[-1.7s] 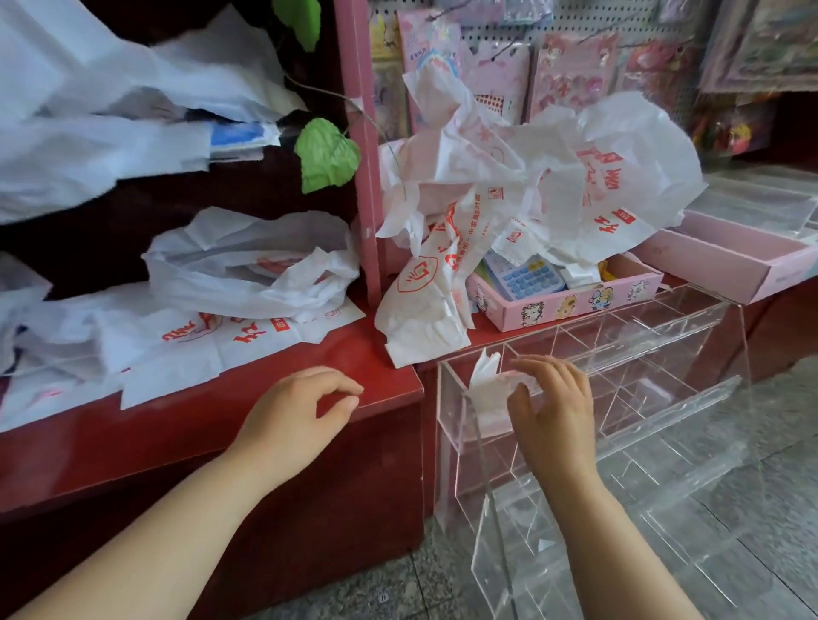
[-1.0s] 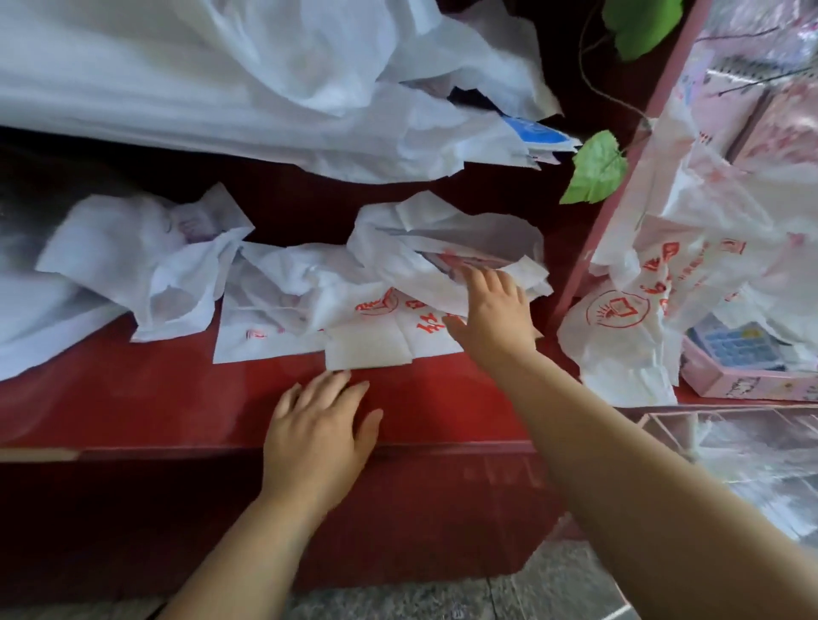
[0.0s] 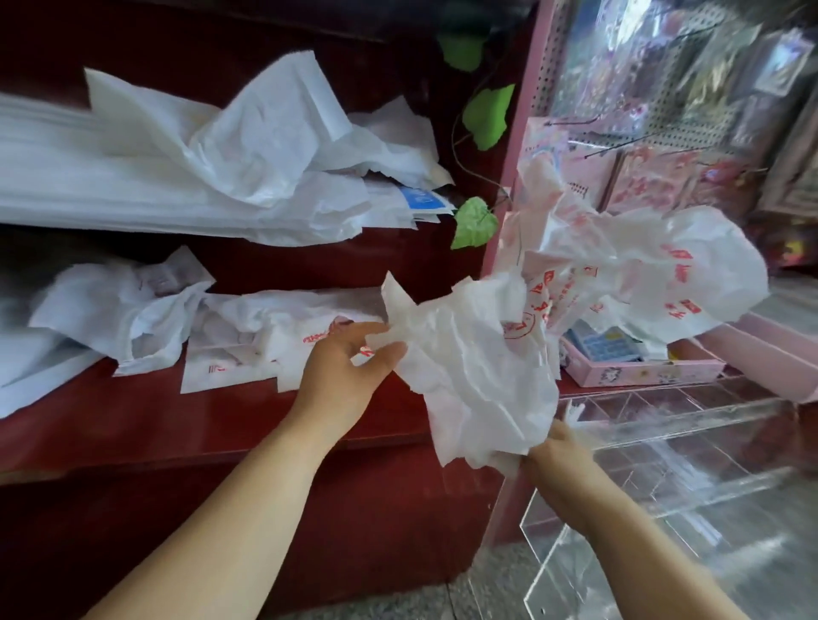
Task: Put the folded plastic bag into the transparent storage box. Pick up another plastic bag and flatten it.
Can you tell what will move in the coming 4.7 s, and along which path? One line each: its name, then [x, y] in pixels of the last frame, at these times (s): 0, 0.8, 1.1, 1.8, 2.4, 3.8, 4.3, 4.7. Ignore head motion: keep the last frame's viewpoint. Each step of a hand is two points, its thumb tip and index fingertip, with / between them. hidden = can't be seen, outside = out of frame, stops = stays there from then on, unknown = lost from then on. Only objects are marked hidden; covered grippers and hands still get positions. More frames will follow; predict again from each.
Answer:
white plastic bag with red print: [476, 368] [446, 436] [440, 420] [480, 501] [445, 519] [456, 473] [483, 461] [477, 458]
left hand: [405, 337]/[406, 326] [427, 382]/[403, 335] [369, 349]/[382, 370] [394, 425]/[347, 426] [387, 356]/[393, 360] [349, 422]/[342, 387] [320, 434]/[288, 455] [295, 450]/[263, 475]
right hand: [485, 446]/[477, 435] [479, 372]/[499, 385] [513, 343]/[533, 358] [489, 334]/[499, 352] [453, 382]/[454, 328] [549, 351]/[537, 352] [586, 333]/[576, 335] [588, 332]/[580, 325]

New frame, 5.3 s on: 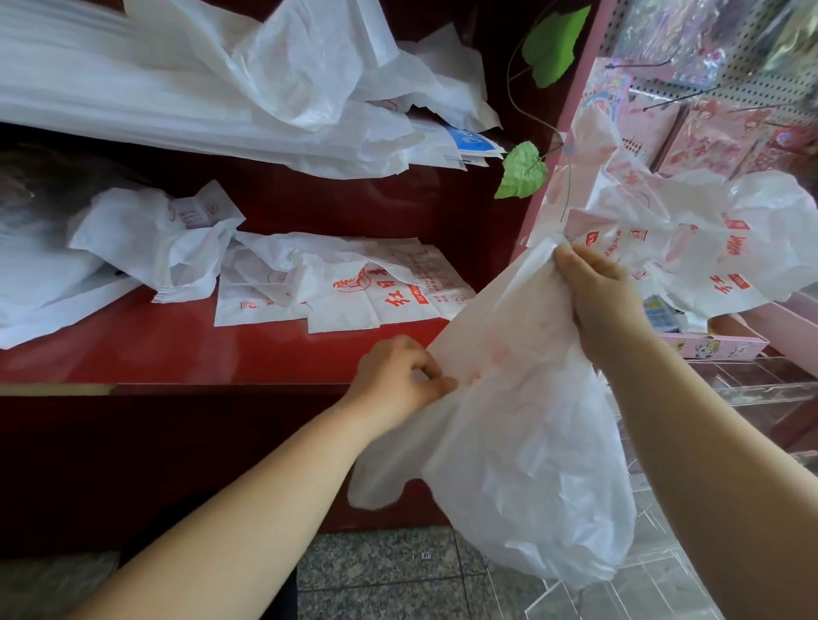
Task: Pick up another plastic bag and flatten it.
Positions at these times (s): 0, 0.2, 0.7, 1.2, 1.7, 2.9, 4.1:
white plastic bag with red print: [524, 428] [518, 427] [531, 393] [518, 386] [533, 398] [437, 459] [413, 388]
left hand: [456, 381]/[441, 376] [489, 384]/[475, 357] [412, 423]/[423, 420] [355, 405]/[361, 398] [409, 297]/[424, 276] [367, 217]/[380, 229] [238, 241]/[253, 242]
right hand: [553, 247]/[543, 247] [532, 252]/[524, 258] [587, 230]/[580, 225] [611, 272]/[602, 264] [401, 357]/[391, 309] [409, 308]/[433, 329] [529, 344]/[531, 354]

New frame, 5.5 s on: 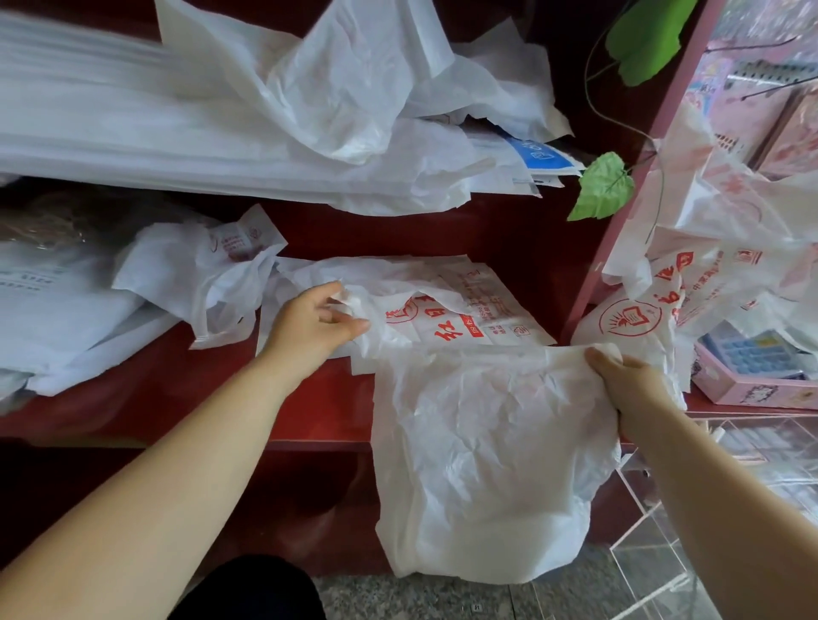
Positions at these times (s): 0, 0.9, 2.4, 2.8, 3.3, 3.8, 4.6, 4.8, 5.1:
white plastic bag with red print: [486, 447] [486, 443] [488, 359] [459, 362] [465, 377] [504, 394] [562, 467] [651, 477] [629, 488]
left hand: [364, 315]/[350, 278] [292, 301]/[304, 286] [389, 364]/[374, 379] [263, 363]/[272, 348] [315, 405]/[316, 358] [547, 337]/[549, 335] [642, 364]/[620, 348] [672, 330]/[652, 329] [610, 299]/[598, 308]
right hand: [583, 348]/[576, 351] [578, 364]/[572, 371] [494, 493]/[504, 436] [618, 431]/[599, 431] [616, 457]/[593, 443] [623, 480]/[627, 455] [729, 437]/[717, 438] outside/[789, 392] [753, 404]/[736, 422]

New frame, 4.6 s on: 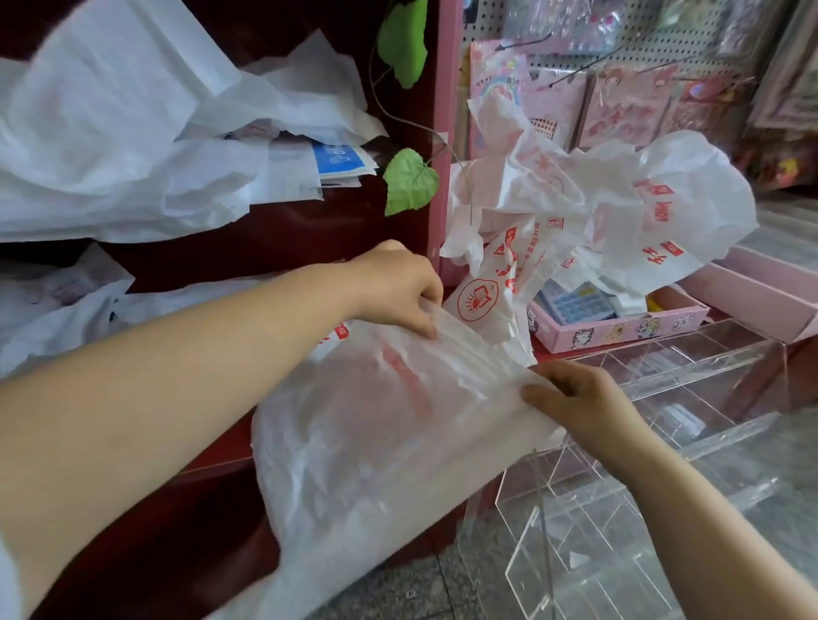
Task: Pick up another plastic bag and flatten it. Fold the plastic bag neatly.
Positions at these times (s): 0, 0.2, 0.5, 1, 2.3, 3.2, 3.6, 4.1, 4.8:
white plastic bag with red print: [390, 441] [430, 432] [413, 446] [421, 418] [315, 377] [334, 375] [329, 366] [338, 376] [324, 381]
left hand: [446, 333]/[428, 322] [428, 301]/[409, 303] [363, 283]/[349, 294] [324, 470]/[345, 454] [207, 547]/[252, 442] [252, 435]/[255, 448] [245, 376]/[242, 389] [234, 386]/[248, 358] [289, 427]/[312, 368]
right hand: [521, 380]/[510, 384] [535, 341]/[533, 333] [508, 349]/[499, 367] [496, 314]/[488, 334] [413, 431]/[392, 398] [451, 412]/[437, 401] [415, 345]/[415, 364] [420, 359]/[433, 372] [380, 350]/[395, 320]

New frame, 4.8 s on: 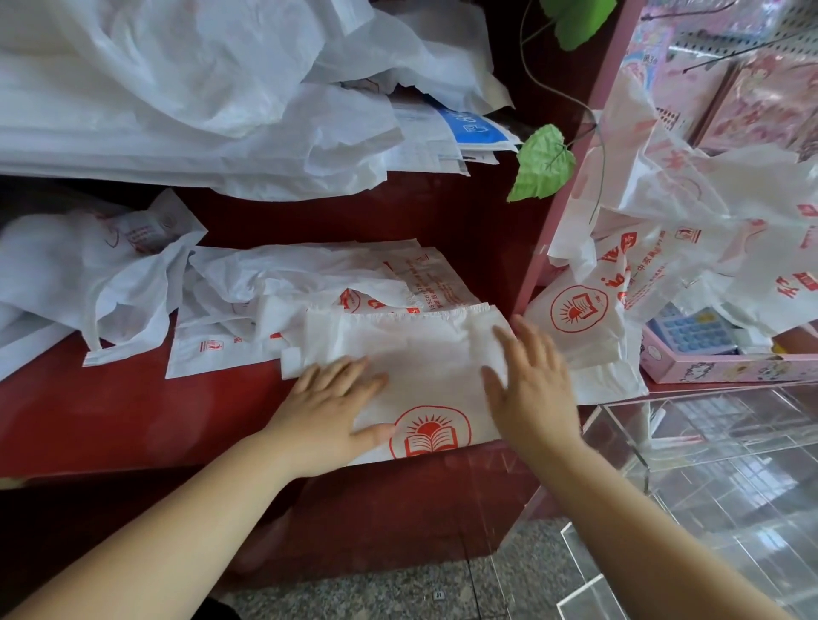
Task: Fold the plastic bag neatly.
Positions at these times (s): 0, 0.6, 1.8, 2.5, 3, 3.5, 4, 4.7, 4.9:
white plastic bag with red print: [415, 381] [415, 386] [405, 401] [401, 391] [396, 397] [400, 401] [402, 403] [385, 407] [383, 407]
left hand: [397, 438]/[395, 361] [388, 439]/[392, 357] [304, 426]/[319, 418] [284, 366]/[267, 380] [304, 360]/[282, 347] [402, 365]/[402, 321] [395, 390]/[381, 347] [344, 399]/[316, 346] [342, 389]/[314, 346]
right hand: [481, 356]/[496, 322] [482, 450]/[493, 406] [504, 452]/[483, 425] [512, 395]/[515, 417] [508, 388]/[506, 346] [493, 381]/[484, 358] [470, 364]/[460, 337] [428, 383]/[440, 345] [441, 378]/[449, 342]

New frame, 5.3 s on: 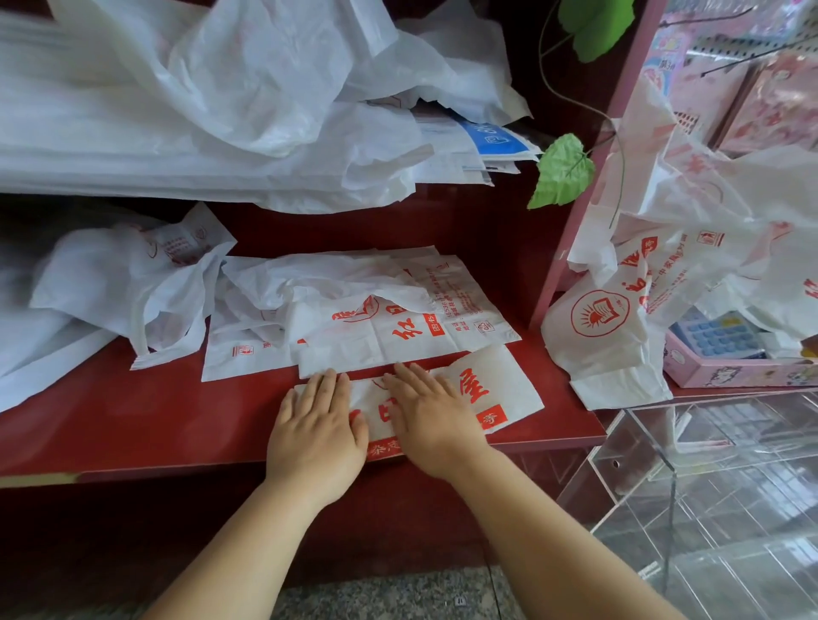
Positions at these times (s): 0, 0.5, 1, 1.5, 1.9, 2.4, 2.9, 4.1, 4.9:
white plastic bag with red print: [390, 412] [422, 409] [412, 418] [454, 431] [457, 385] [443, 382] [443, 393] [424, 410] [424, 396]
left hand: [362, 393]/[342, 351] [389, 402]/[349, 348] [328, 471]/[349, 463] [419, 497]/[432, 436] [425, 411]/[432, 426] [415, 373]/[384, 353] [435, 402]/[431, 349] [419, 436]/[409, 421] [395, 413]/[412, 378]
right hand: [389, 393]/[384, 357] [483, 377]/[495, 343] [449, 467]/[452, 366] [459, 473]/[441, 437] [487, 402]/[513, 435] [470, 369]/[469, 376] [459, 374]/[466, 374] [453, 432]/[447, 420] [445, 375]/[449, 364]

